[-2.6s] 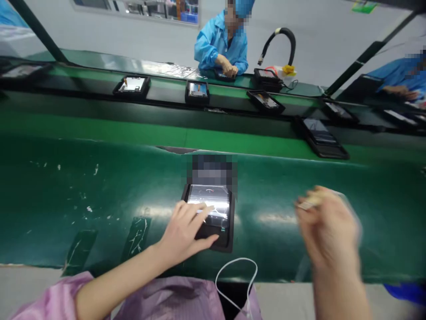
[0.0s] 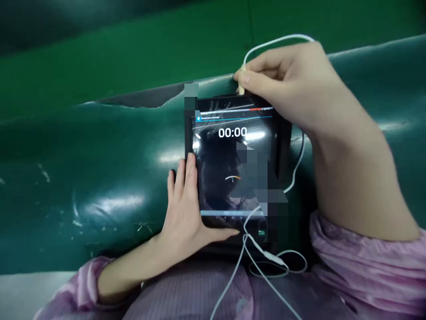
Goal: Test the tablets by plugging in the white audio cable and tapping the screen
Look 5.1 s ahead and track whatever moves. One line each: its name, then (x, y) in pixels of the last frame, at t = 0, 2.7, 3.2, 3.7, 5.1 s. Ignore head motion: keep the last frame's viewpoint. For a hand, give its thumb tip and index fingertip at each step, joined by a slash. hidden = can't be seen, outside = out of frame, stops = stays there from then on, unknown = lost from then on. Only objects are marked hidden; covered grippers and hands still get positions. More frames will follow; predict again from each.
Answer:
white audio cable: (292, 187) hidden (326, 270) (282, 251) (272, 215)
left hand: (238, 228)/(193, 161) (231, 221)/(193, 161) (241, 219)/(191, 163) (227, 217)/(193, 164) (232, 227)/(210, 171)

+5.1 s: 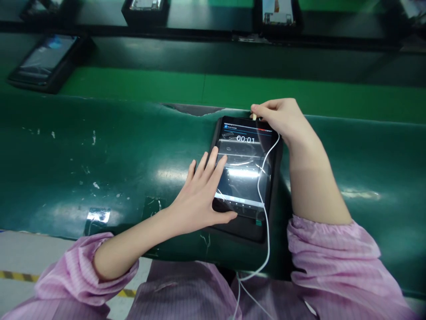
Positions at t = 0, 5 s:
black tablet: (244, 166) (228, 219)
left hand: (234, 211)/(230, 154) (244, 280)/(200, 212)

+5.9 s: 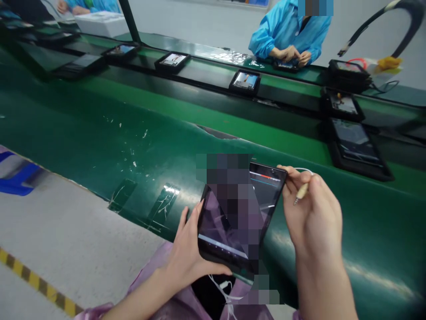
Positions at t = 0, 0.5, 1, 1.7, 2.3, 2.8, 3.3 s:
black tablet: (238, 218) (262, 218) (290, 243) (288, 248) (263, 219) (236, 195) (236, 198)
white audio cable: (303, 171) (246, 309) hidden hidden outside (264, 273) (264, 252)
left hand: (229, 277)/(191, 202) (228, 180)/(232, 198) (214, 208)/(236, 209) (212, 221)/(229, 208) unknown
right hand: (310, 175)/(298, 183) outside/(409, 187) unknown

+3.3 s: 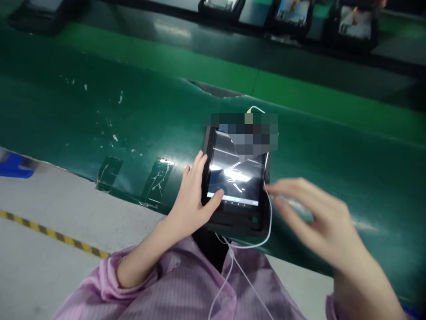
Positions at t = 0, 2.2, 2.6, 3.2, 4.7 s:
white audio cable: (270, 227) hidden (306, 239) (292, 256) (263, 243)
left hand: (222, 188)/(209, 153) (231, 191)/(219, 153) (240, 195)/(219, 153) (235, 195)/(220, 153) (239, 209)/(218, 154)

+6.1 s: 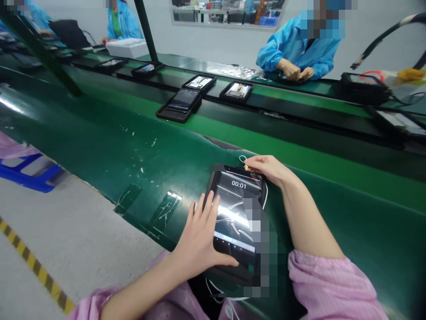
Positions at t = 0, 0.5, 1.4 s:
white audio cable: (265, 200) (251, 295) (260, 290)
left hand: (234, 261)/(218, 193) (233, 261)/(212, 193) (223, 224)/(213, 189)
right hand: (241, 162)/(244, 166) (242, 163)/(244, 165) outside/(236, 309)

